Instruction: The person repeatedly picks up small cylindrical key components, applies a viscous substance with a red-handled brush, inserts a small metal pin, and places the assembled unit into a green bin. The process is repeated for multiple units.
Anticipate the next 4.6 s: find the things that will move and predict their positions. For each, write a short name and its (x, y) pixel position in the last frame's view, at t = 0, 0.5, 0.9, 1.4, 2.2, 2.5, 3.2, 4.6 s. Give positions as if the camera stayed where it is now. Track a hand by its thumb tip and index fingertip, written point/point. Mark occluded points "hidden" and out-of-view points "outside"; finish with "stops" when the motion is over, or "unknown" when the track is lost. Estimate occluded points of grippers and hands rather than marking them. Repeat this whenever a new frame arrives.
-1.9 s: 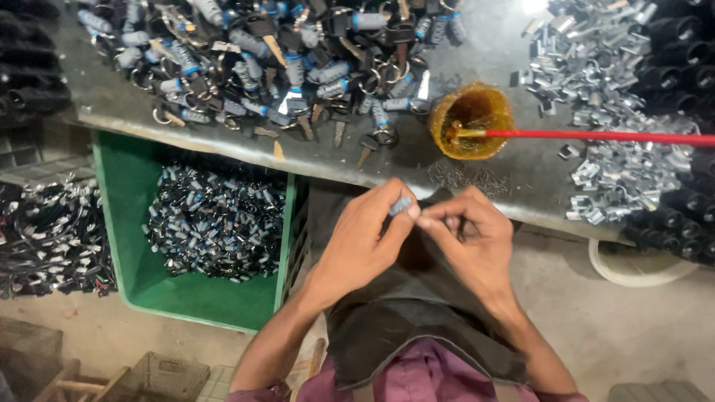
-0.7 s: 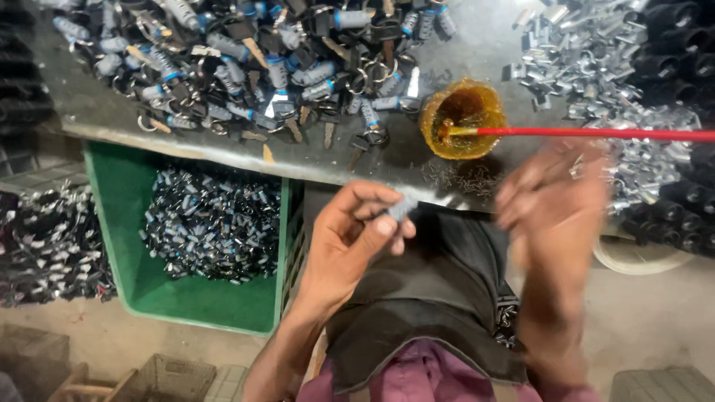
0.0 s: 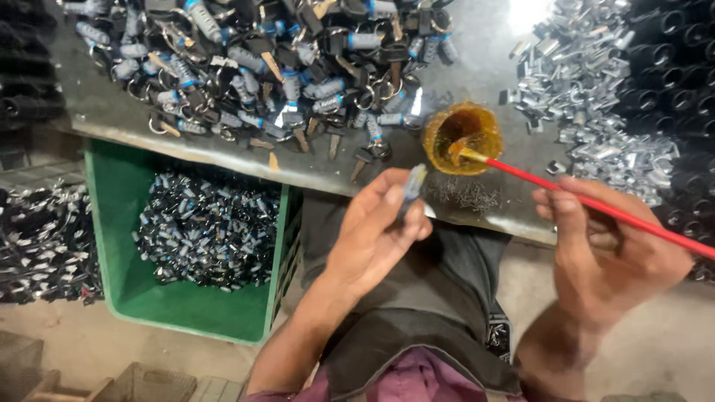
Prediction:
red-handled brush: (587, 202) (575, 162) (575, 162) (575, 162) (575, 162) (577, 181) (577, 200) (567, 170)
grey lock cylinder with keys: (373, 127) (373, 127) (338, 171) (405, 217) (415, 236) (415, 197) (371, 212) hidden
left hand: (394, 185)/(413, 174) (373, 146)/(350, 144) (335, 170)/(351, 157) (397, 226)/(410, 213) (404, 235)/(425, 227) (399, 207)/(405, 194) (345, 217)/(382, 193) (413, 220)/(411, 221)
right hand: (563, 180)/(569, 171) (394, 215)/(390, 186) (395, 215)/(390, 202) (415, 232)/(424, 222) (423, 246)/(446, 224) (535, 176)/(548, 162) (520, 207)/(524, 188) (421, 223)/(425, 216)

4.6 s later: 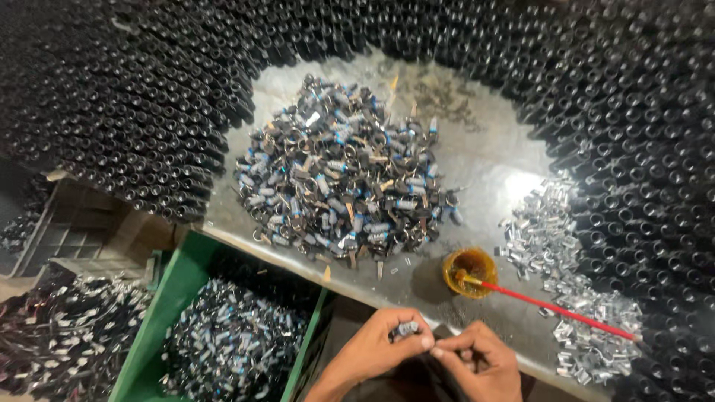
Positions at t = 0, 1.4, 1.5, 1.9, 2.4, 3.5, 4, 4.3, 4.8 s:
grey lock cylinder with keys: (407, 328) (416, 332) (413, 324) (408, 307) hidden hidden (421, 350) (436, 349) (438, 360)
left hand: (430, 340)/(428, 343) (429, 334)/(424, 340) (425, 324)/(416, 326) (416, 316)/(407, 308) (402, 283)/(408, 265) (395, 246)/(396, 231) (423, 353)/(427, 337) (432, 359)/(441, 345) (429, 366)/(440, 359)
right hand: (437, 352)/(440, 345) (432, 341)/(436, 334) (440, 344)/(446, 342) (461, 335)/(467, 330) (467, 329)/(473, 323) (494, 334)/(498, 327) (481, 350)/(484, 346) (461, 382)/(468, 375) (445, 380)/(455, 372)

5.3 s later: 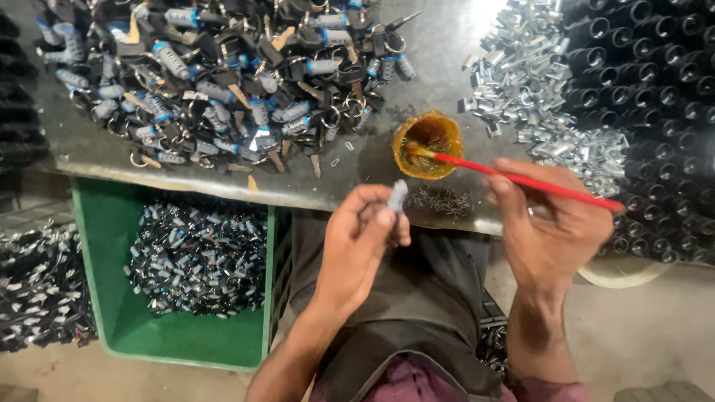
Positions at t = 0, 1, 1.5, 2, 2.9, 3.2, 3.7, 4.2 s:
red-handled brush: (516, 178) (533, 171) (533, 171) (533, 171) (533, 171) (544, 185) (529, 182) (536, 168)
grey lock cylinder with keys: hidden hidden hidden (387, 207) (395, 226) (397, 174) (382, 197) hidden
left hand: (389, 215)/(392, 202) (222, 247)/(212, 244) (426, 41)/(435, 31) (385, 216)/(395, 197) (381, 238)/(392, 224) (380, 183)/(393, 178) (357, 212)/(383, 197) (255, 182)/(248, 173)
right hand: (503, 177)/(512, 170) (375, 221)/(373, 182) (371, 222)/(371, 213) (422, 234)/(427, 233) (469, 215)/(514, 168) (522, 177)/(525, 168) (502, 179)/(503, 165) (421, 198)/(423, 185)

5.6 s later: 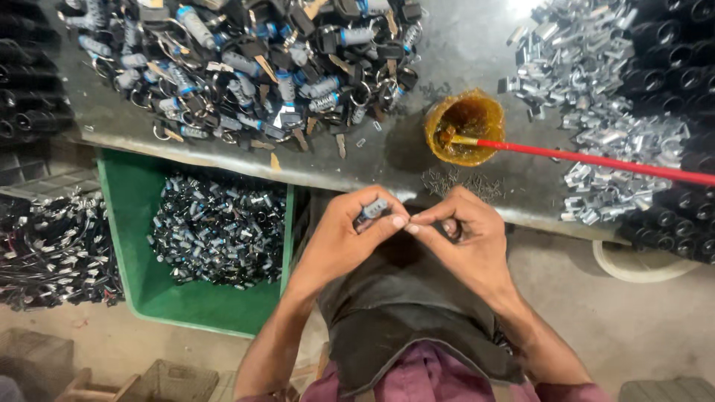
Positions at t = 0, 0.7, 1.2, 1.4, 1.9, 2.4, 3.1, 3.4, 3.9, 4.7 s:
red-handled brush: (581, 159) (581, 159) (581, 159) (581, 159) (581, 159) (581, 159) (581, 159) (582, 170) (593, 198) (567, 177)
grey lock cylinder with keys: (374, 209) (380, 181) (403, 206) (403, 208) (403, 182) (402, 216) (425, 240) (427, 180) (429, 158) hidden
left hand: (402, 219)/(401, 219) (390, 185)/(392, 174) (407, 216)/(403, 210) (408, 215)/(400, 212) (414, 186)/(399, 189) (403, 224)/(405, 209) (416, 245)/(412, 239) (416, 199)/(412, 187) (422, 177)/(414, 166) (325, 118)/(311, 97)
right hand: (414, 229)/(420, 221) (418, 203)/(425, 192) (418, 227)/(422, 217) (420, 227)/(426, 219) (426, 205)/(436, 203) (416, 229)/(426, 223) (432, 247)/(455, 213) (536, 162)/(558, 141) (579, 171)/(584, 167) (388, 206)/(384, 171)

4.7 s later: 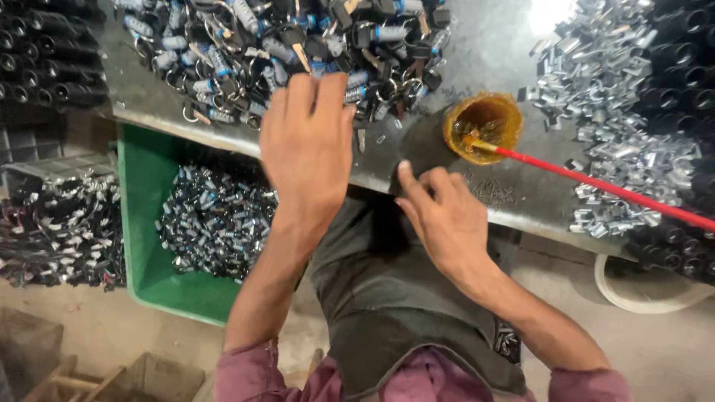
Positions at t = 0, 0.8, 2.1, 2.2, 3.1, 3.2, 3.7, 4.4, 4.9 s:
red-handled brush: (592, 182) (592, 182) (592, 182) (592, 182) (598, 193) (599, 202) (578, 183) stops
grey lock cylinder with keys: hidden (412, 205) (433, 228) (434, 229) (443, 159) (445, 162) hidden hidden hidden
grey lock cylinder with keys: hidden hidden hidden hidden hidden hidden hidden (326, 150) (429, 211)
left hand: (348, 113)/(338, 90) (408, 217)/(418, 196) (430, 237)/(441, 218) (430, 239)/(441, 220) (423, 174)/(436, 165) (421, 177)/(435, 169) (276, 244)/(292, 233) (349, 158)/(325, 136) (424, 219)/(433, 202)
right hand: (399, 205)/(398, 171) (437, 226)/(445, 218) (447, 238)/(458, 233) (446, 240)/(459, 236) (605, 189)/(607, 184) (602, 193)/(600, 192) (439, 225)/(440, 194) (461, 223)/(465, 222) (444, 236)/(457, 228)

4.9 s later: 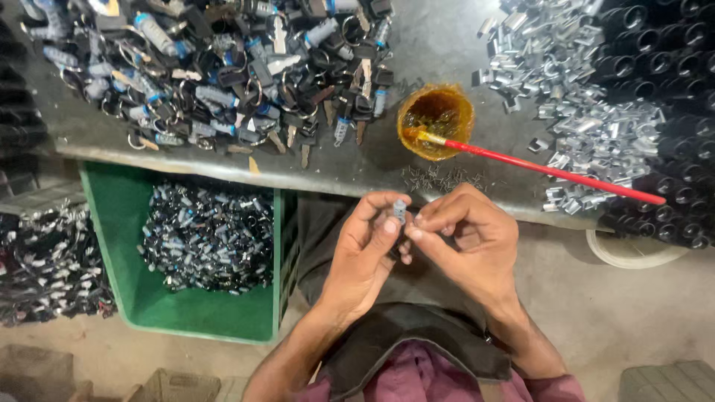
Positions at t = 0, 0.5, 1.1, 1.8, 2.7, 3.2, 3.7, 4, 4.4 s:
red-handled brush: (536, 168) (536, 168) (562, 176) (548, 163) (548, 163) (548, 163) (548, 159) (568, 177) (550, 157)
grey lock cylinder with keys: (399, 210) (415, 240) (394, 148) hidden hidden hidden hidden hidden hidden
grey lock cylinder with keys: (341, 131) (341, 131) (341, 131) (341, 131) (390, 214) (403, 224) (402, 161) (406, 154) hidden
left hand: (393, 219)/(402, 199) (404, 238)/(424, 230) (374, 162)/(388, 157) (257, 220)/(248, 218) (384, 225)/(394, 206) (391, 229)/(409, 216) (389, 175)/(399, 163) (384, 170)/(402, 161) (264, 246)/(256, 228)
right hand: (416, 232)/(428, 224) (423, 243)/(455, 213) (562, 166)/(561, 161) (423, 195)/(427, 164) (408, 231)/(418, 221) (409, 237)/(424, 220) (526, 155)/(534, 145) (562, 162)/(562, 156) (457, 201)/(456, 177)

